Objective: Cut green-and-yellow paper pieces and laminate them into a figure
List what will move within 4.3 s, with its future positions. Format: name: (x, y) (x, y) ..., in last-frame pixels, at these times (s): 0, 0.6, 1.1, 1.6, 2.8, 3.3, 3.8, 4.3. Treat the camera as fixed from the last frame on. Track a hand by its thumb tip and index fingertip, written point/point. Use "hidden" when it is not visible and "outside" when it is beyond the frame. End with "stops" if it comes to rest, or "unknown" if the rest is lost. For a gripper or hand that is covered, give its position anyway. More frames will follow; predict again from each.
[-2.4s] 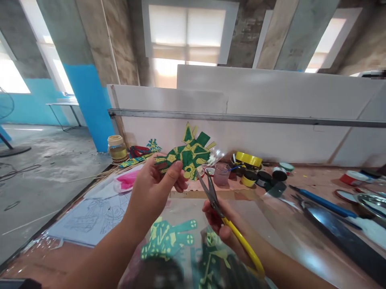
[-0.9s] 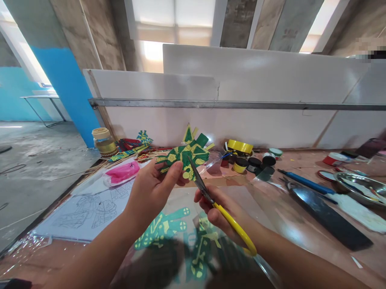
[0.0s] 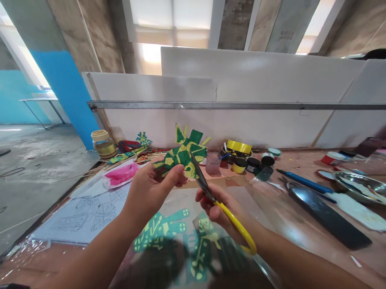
green-and-yellow paper figure: (184, 155) (181, 154) (181, 154) (180, 154) (179, 156) (179, 173) (182, 180) (181, 178)
left hand: (183, 164)/(181, 175) (186, 168)/(184, 178) (185, 167)/(184, 178) (185, 167)/(181, 176) (184, 168)/(179, 180) (185, 170)/(178, 176) (190, 183)/(185, 190) (189, 175)/(181, 187)
right hand: (210, 212)/(199, 202) (216, 208)/(200, 200) (213, 206)/(200, 200) (209, 207)/(201, 200) (206, 208)/(199, 201) (212, 207)/(195, 201) (217, 204)/(197, 201) (215, 210)/(195, 205)

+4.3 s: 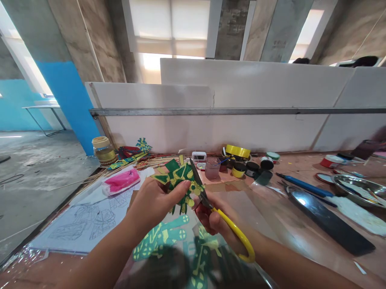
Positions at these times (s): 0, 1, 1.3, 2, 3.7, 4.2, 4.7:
green-and-yellow paper figure: (180, 184) (184, 186) (184, 186) (183, 185) (184, 198) (188, 188) (191, 194)
left hand: (188, 181)/(181, 193) (191, 180)/(193, 190) (192, 181)/(192, 193) (190, 179)/(190, 192) (196, 177)/(196, 188) (196, 181)/(195, 187) (201, 185)/(199, 198)

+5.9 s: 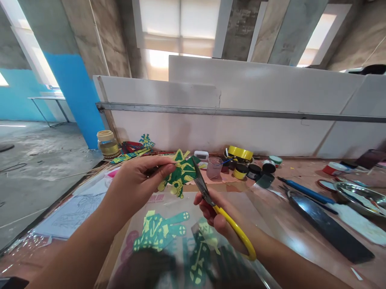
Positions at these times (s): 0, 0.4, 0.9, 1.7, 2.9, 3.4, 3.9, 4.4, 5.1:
green-and-yellow paper figure: (179, 172) (178, 173) (178, 174) (177, 174) (182, 174) (181, 178) (181, 178) (190, 184) (194, 185)
yellow-handled scissors: (215, 209) (216, 208) (216, 209) (215, 210) (218, 207) (220, 208) (220, 208) (223, 205) (224, 204)
left hand: (174, 168)/(177, 167) (173, 168)/(178, 167) (173, 168)/(177, 170) (173, 168)/(177, 169) (180, 173)/(176, 179) (182, 174)/(173, 184) (182, 174)/(172, 182) (189, 179)/(181, 190) (196, 180)/(188, 192)
right hand: (215, 217)/(197, 206) (214, 218)/(199, 208) (217, 218)/(198, 208) (215, 221)/(197, 208) (216, 215)/(199, 204) (214, 219)/(201, 205) (211, 218)/(201, 205) (225, 210)/(201, 199) (224, 205)/(198, 195)

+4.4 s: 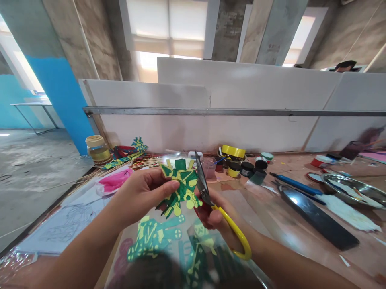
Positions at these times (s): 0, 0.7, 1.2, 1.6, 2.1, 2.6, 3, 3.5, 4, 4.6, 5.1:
green-and-yellow paper figure: (180, 188) (185, 188) (186, 189) (183, 182) (167, 180) (165, 184) (166, 184) stops
left hand: (179, 183)/(172, 194) (186, 184)/(179, 196) (187, 185)/(178, 198) (183, 181)/(177, 189) (164, 174)/(164, 179) (163, 176)/(166, 179) (164, 176)/(166, 180) (163, 176)/(167, 179) (162, 178)/(165, 180) (164, 177)/(166, 180) (163, 179)/(163, 184)
right hand: (215, 212)/(193, 202) (214, 208)/(190, 198) (213, 208)/(192, 200) (211, 212)/(195, 202) (199, 223)/(192, 207) (202, 222)/(193, 212) (200, 227)/(193, 213) (205, 227)/(193, 212) (204, 230)/(195, 214) (203, 227)/(196, 214) (200, 227)/(196, 216)

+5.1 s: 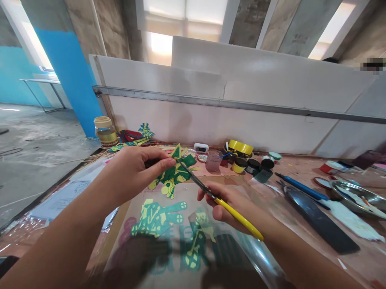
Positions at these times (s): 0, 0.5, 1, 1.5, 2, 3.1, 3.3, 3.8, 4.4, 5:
green-and-yellow paper figure: (174, 171) (173, 172) (178, 168) (186, 179) (191, 182) (201, 187) (202, 184) (206, 184) (210, 188) (190, 161)
left hand: (172, 162)/(171, 168) (173, 163)/(172, 168) (179, 165)/(176, 170) (190, 173)/(187, 185) (196, 175)/(186, 186) (207, 177)/(198, 192) (206, 175)/(195, 186) (210, 175)/(199, 185) (212, 179)/(203, 191) (192, 158)/(185, 165)
right hand: (207, 213)/(200, 203) (204, 213)/(201, 204) (202, 216)/(200, 198) (222, 203)/(196, 190) (224, 201)/(198, 195) (209, 203)/(191, 191) (202, 189)/(196, 191) (199, 198)/(202, 197) (203, 191)/(196, 201) (204, 193)/(199, 196)

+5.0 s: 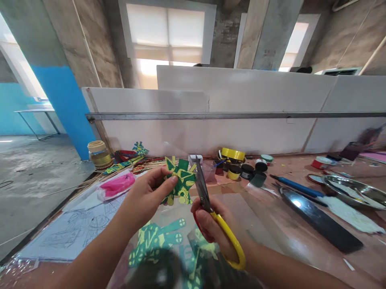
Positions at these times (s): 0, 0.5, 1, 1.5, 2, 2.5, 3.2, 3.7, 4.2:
green-and-yellow paper figure: (180, 180) (169, 185) (167, 190) (166, 191) (166, 192) (166, 192) (171, 193) (172, 202) (168, 208)
left hand: (181, 176)/(176, 183) (166, 180)/(165, 186) (166, 183)/(167, 190) (166, 185)/(163, 193) (166, 185)/(163, 194) (167, 185)/(161, 197) (170, 186)/(165, 196) (180, 184)/(169, 201) (175, 192)/(168, 203)
right hand: (196, 210)/(194, 212) (203, 219)/(192, 210) (207, 221)/(193, 214) (203, 223)/(194, 217) (201, 225)/(197, 218) (200, 224)/(197, 218) (209, 234)/(195, 215) (210, 223)/(191, 219) (197, 235)/(195, 219)

